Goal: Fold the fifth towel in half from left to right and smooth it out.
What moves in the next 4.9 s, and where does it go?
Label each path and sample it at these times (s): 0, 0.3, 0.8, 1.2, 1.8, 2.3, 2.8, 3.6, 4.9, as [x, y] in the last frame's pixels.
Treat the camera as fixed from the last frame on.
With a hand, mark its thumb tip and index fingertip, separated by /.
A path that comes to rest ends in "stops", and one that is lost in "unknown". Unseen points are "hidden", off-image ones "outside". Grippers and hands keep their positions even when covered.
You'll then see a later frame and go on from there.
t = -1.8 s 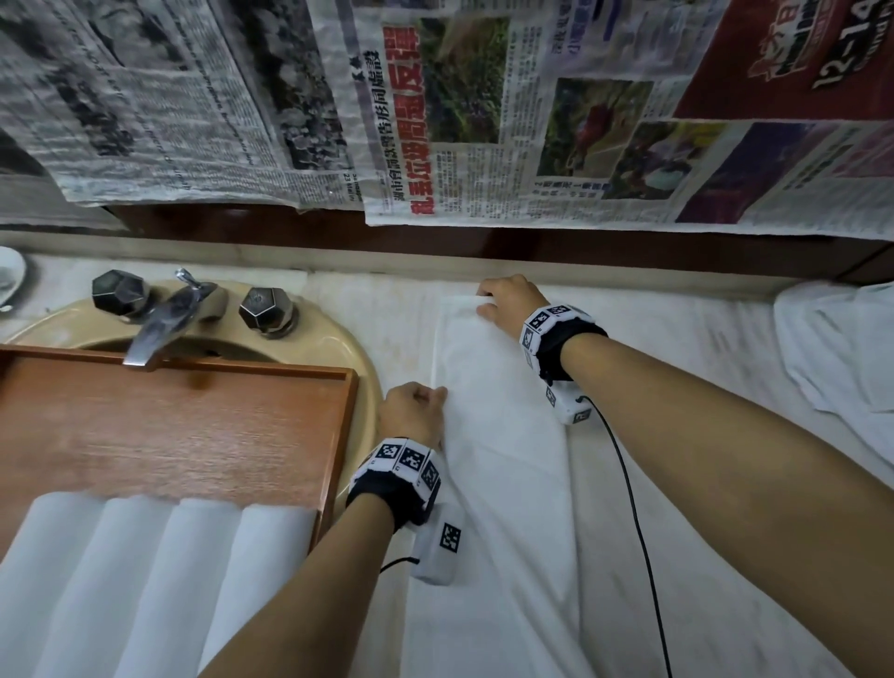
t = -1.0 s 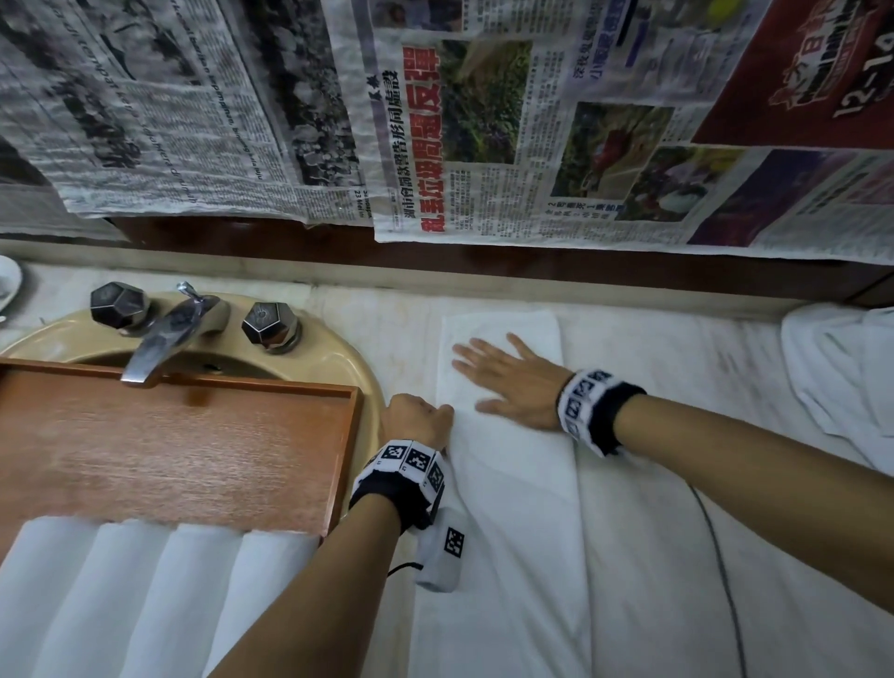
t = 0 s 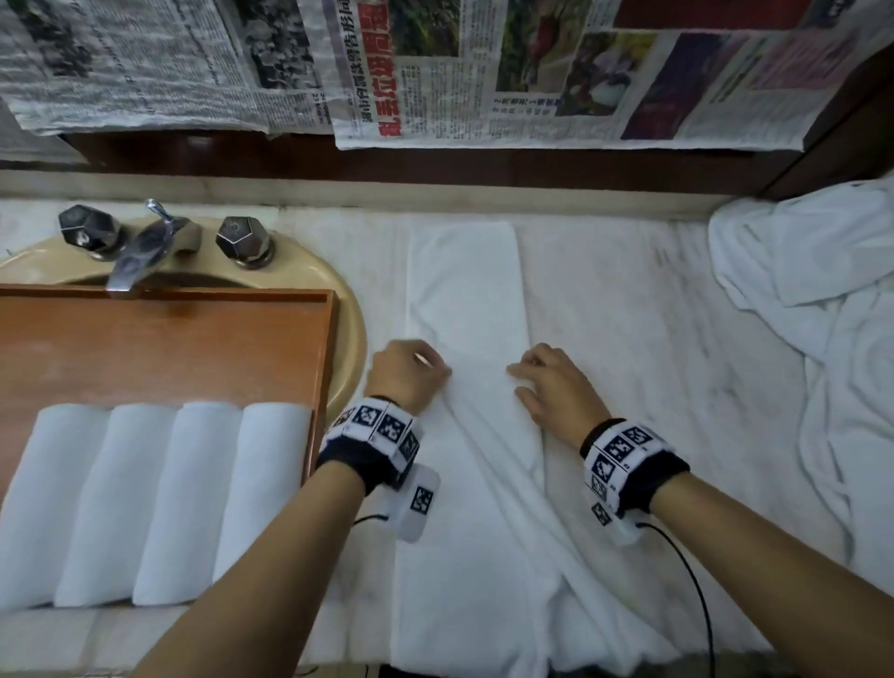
white hand towel: [475, 426] [475, 423] [483, 447] [489, 464] [481, 477] [478, 480] [472, 483] [472, 487] [474, 460]
left hand: [444, 362]/[437, 362] [486, 483]/[515, 482] [468, 503]/[473, 511] [530, 550]/[523, 565] [464, 645]/[479, 653] [439, 668]/[438, 667] [437, 637]/[408, 638] [405, 613]/[401, 626] [387, 637]/[387, 650]
right hand: [516, 386]/[508, 367] [525, 454]/[516, 408] [530, 496]/[522, 427] [548, 526]/[528, 457] [544, 533]/[529, 460] [552, 525]/[536, 467] [510, 603]/[541, 622] [526, 625]/[548, 640] [402, 519]/[397, 528]

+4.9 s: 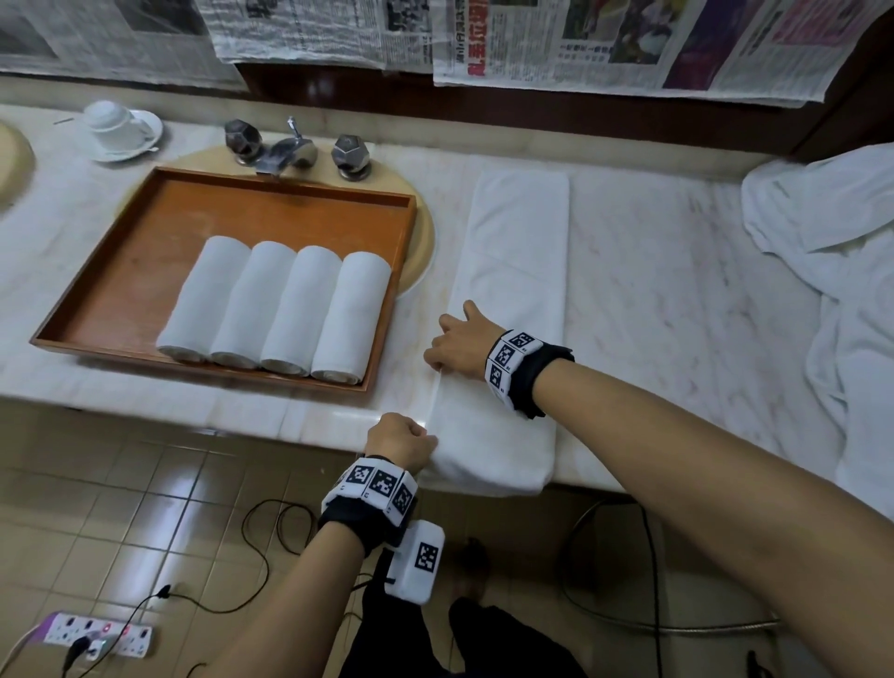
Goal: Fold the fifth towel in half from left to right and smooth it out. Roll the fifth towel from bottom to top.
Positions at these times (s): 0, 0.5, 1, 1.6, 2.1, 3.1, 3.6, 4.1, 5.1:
white hand towel: [514, 310] [512, 312] [516, 300] [511, 319] [523, 321] [512, 290] [524, 270] [527, 276] [521, 318]
left hand: [430, 437]/[429, 446] [433, 418]/[434, 426] [439, 388]/[438, 399] [502, 328]/[479, 300] [508, 300]/[484, 279] [508, 234]/[495, 215] [512, 227]/[517, 198] [514, 191]/[519, 163] [460, 338]/[443, 310]
right hand: [452, 350]/[446, 363] [453, 344]/[442, 358] [453, 321]/[443, 330] [540, 331]/[549, 297] [538, 334]/[550, 299] [544, 291]/[549, 249] [541, 242]/[559, 213] [554, 218]/[555, 189] [566, 358]/[591, 332]

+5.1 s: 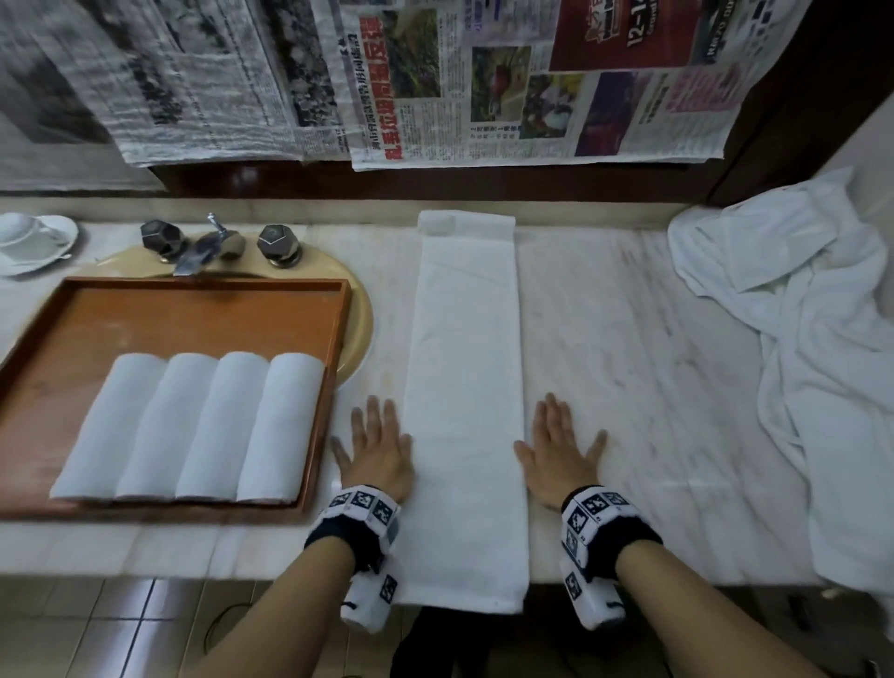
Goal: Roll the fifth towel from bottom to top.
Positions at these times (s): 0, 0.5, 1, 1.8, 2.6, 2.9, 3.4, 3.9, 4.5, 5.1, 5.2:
white hand towel: [468, 398] [467, 396] [469, 361] [468, 376] [469, 393] [470, 394] [486, 394] [467, 382] [473, 358] stops
left hand: [405, 430]/[386, 399] [442, 464]/[434, 419] [441, 401]/[437, 360] [441, 482]/[429, 436] [438, 432]/[400, 410] [429, 399]/[394, 385] [476, 365]/[462, 340] [426, 326]/[400, 316] [442, 325]/[442, 291] [463, 451]/[458, 407] [457, 458]/[452, 414]
right hand: [518, 438]/[542, 404] [488, 471]/[502, 423] [500, 404]/[504, 362] [490, 490]/[502, 440] [505, 453]/[494, 417] [502, 424]/[508, 395] [505, 398]/[505, 347] [502, 398]/[506, 348] [507, 327]/[508, 296] [471, 460]/[480, 412] [477, 466]/[487, 418]

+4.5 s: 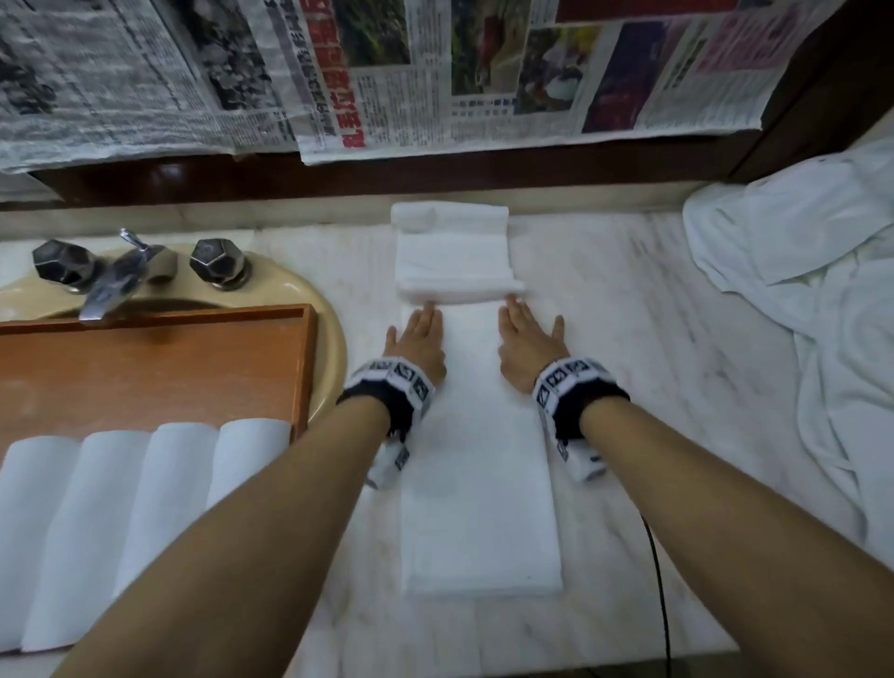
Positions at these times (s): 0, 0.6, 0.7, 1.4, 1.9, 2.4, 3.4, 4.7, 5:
white hand towel: [471, 384] [473, 393] [475, 398] [479, 429] [482, 428] [483, 424] [484, 426] [481, 415] [481, 416]
left hand: [432, 350]/[428, 307] [473, 520]/[461, 461] [466, 530]/[454, 471] [453, 608]/[446, 574] [436, 589]/[439, 578] [436, 567]/[436, 558] [455, 584]/[448, 563] [453, 558]/[449, 539] [459, 558]/[463, 554]
right hand: [509, 348]/[507, 308] [482, 525]/[488, 463] [490, 532]/[497, 470] [521, 601]/[518, 578] [557, 579]/[545, 574] [569, 566]/[564, 572] [555, 582]/[546, 569] [551, 557]/[548, 546] [546, 588]/[544, 587]

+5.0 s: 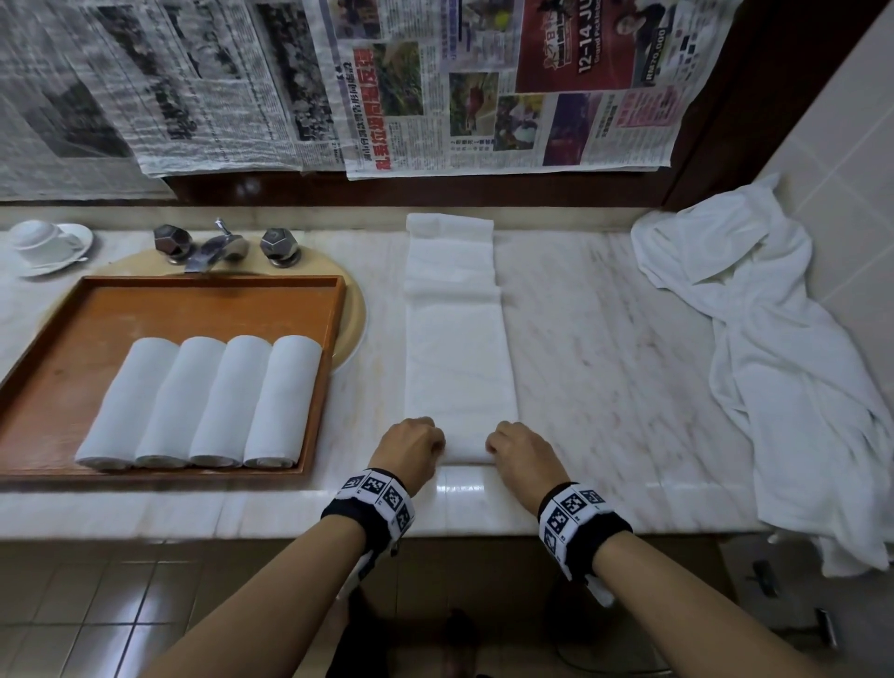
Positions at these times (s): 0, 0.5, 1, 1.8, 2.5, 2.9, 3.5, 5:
left hand: [435, 444]/[438, 447] [434, 446]/[432, 438] [439, 438]/[440, 441] [443, 448]/[446, 440] [440, 463]/[447, 454] [440, 443]/[449, 445] [441, 469]/[462, 451] [437, 446]/[452, 438]
right hand: [500, 476]/[497, 469] [508, 452]/[491, 442] [491, 444]/[485, 448] [495, 452]/[485, 453] [483, 453]/[470, 446] [492, 452]/[469, 439] [495, 455]/[472, 430] [489, 450]/[476, 433]

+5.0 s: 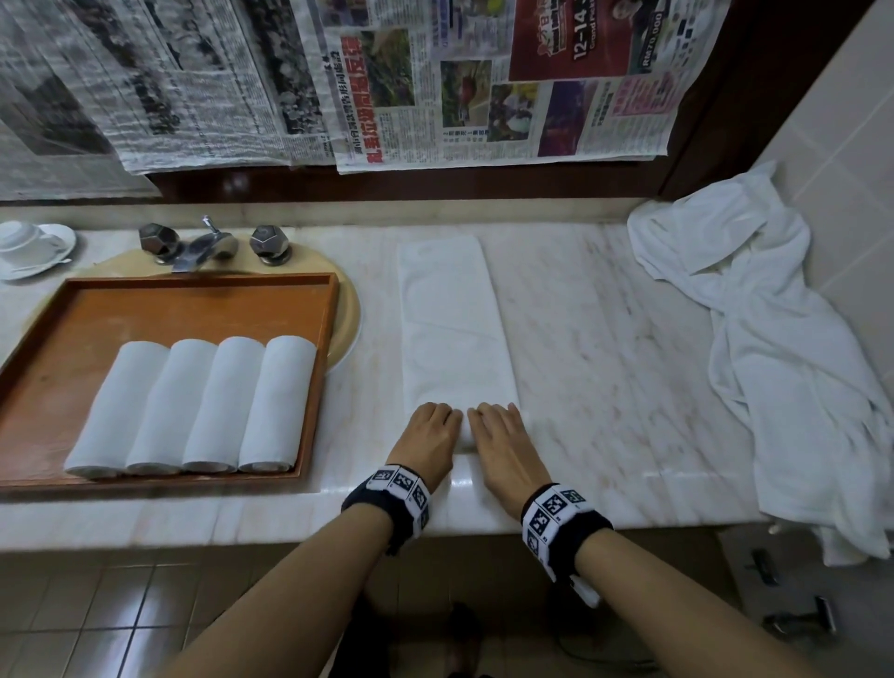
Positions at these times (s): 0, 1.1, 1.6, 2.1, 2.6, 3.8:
white hand towel: [455, 347] [453, 364] [448, 369] [447, 379] [450, 381] [457, 390]
left hand: [436, 444]/[452, 436] [441, 460]/[457, 435] [450, 449]/[459, 432] [443, 470]/[458, 430] [451, 467]/[463, 434] [447, 439]/[455, 415]
right hand: [489, 448]/[475, 430] [481, 436]/[464, 416] [481, 438]/[469, 422] [475, 426]/[463, 413] [471, 424]/[463, 411] [478, 425]/[467, 401]

